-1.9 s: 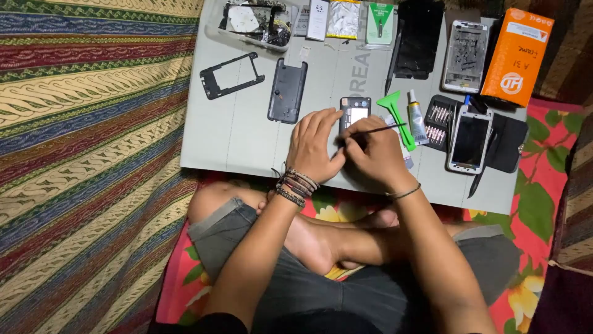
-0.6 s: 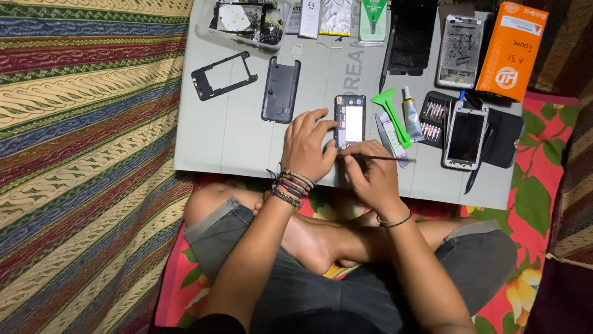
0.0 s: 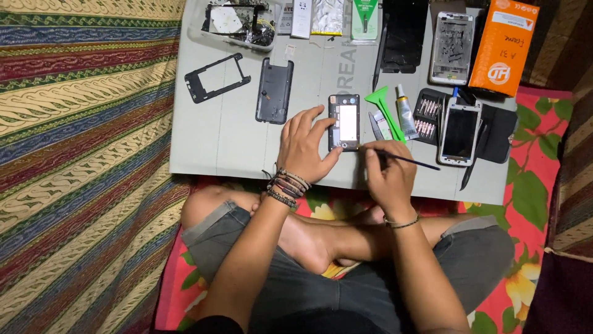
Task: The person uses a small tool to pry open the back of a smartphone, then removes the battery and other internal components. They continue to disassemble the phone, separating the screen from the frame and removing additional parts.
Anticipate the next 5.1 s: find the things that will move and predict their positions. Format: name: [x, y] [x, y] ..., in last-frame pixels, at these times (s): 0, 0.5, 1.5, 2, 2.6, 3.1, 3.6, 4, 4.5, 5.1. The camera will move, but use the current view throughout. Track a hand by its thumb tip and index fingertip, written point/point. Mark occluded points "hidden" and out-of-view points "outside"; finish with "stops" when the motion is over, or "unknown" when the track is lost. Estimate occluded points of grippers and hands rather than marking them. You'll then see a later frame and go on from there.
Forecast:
thin black brush: [400, 158] [399, 151] [397, 147] [396, 144] [397, 131] [393, 109] [387, 100] [373, 90] [385, 89] [397, 82]
right hand: [370, 150]/[365, 149] [373, 151]/[368, 152] [372, 148]/[370, 146] [371, 148]/[367, 146] [371, 134]/[368, 125] [366, 113]/[365, 106] [360, 109]/[358, 104] [346, 102]/[343, 98] [358, 102]/[357, 100] [368, 92]/[363, 89]

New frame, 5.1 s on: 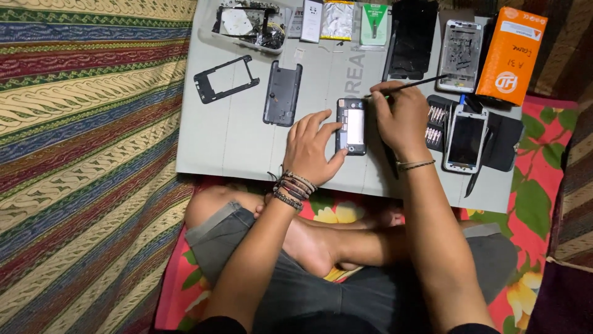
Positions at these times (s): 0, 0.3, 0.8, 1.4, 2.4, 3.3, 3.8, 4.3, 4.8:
thin black brush: [406, 86] [395, 88] [413, 89] [372, 129] stops
flat metal pry blade with white label: [395, 135] [395, 135] [395, 135] [395, 135] [395, 135] [395, 135] [395, 135] [399, 147] [387, 173]
left hand: [344, 151]/[340, 125] [344, 151]/[339, 124] [339, 144]/[337, 128] [313, 146]/[306, 138] [320, 155]/[312, 144] [374, 171]/[374, 161] [378, 174]/[377, 163] [376, 188]/[374, 178] [381, 175]/[374, 163]
right hand: [377, 96]/[372, 93] [365, 101]/[362, 98] [383, 120]/[379, 105] [359, 163]/[374, 143] [393, 168]/[397, 164] [432, 150]/[435, 147] [403, 162]/[409, 158] [402, 165]/[410, 163] [392, 187]/[396, 181]

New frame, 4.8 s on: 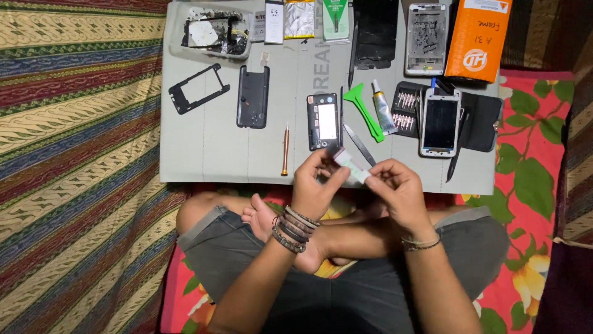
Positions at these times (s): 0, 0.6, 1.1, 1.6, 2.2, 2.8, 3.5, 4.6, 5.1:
flat metal pry blade with white label: [353, 167] [345, 180] [346, 161] [341, 157] [340, 157] [364, 148] [342, 160] stops
left hand: [347, 169]/[342, 158] [344, 197]/[355, 187] [325, 156]/[320, 141] stops
right hand: [366, 180]/[370, 174] [358, 184]/[355, 162] [343, 164]/[345, 147] [341, 158]/[339, 144] [339, 160]/[337, 146] [365, 157]/[367, 144] [339, 165]/[341, 155] stops

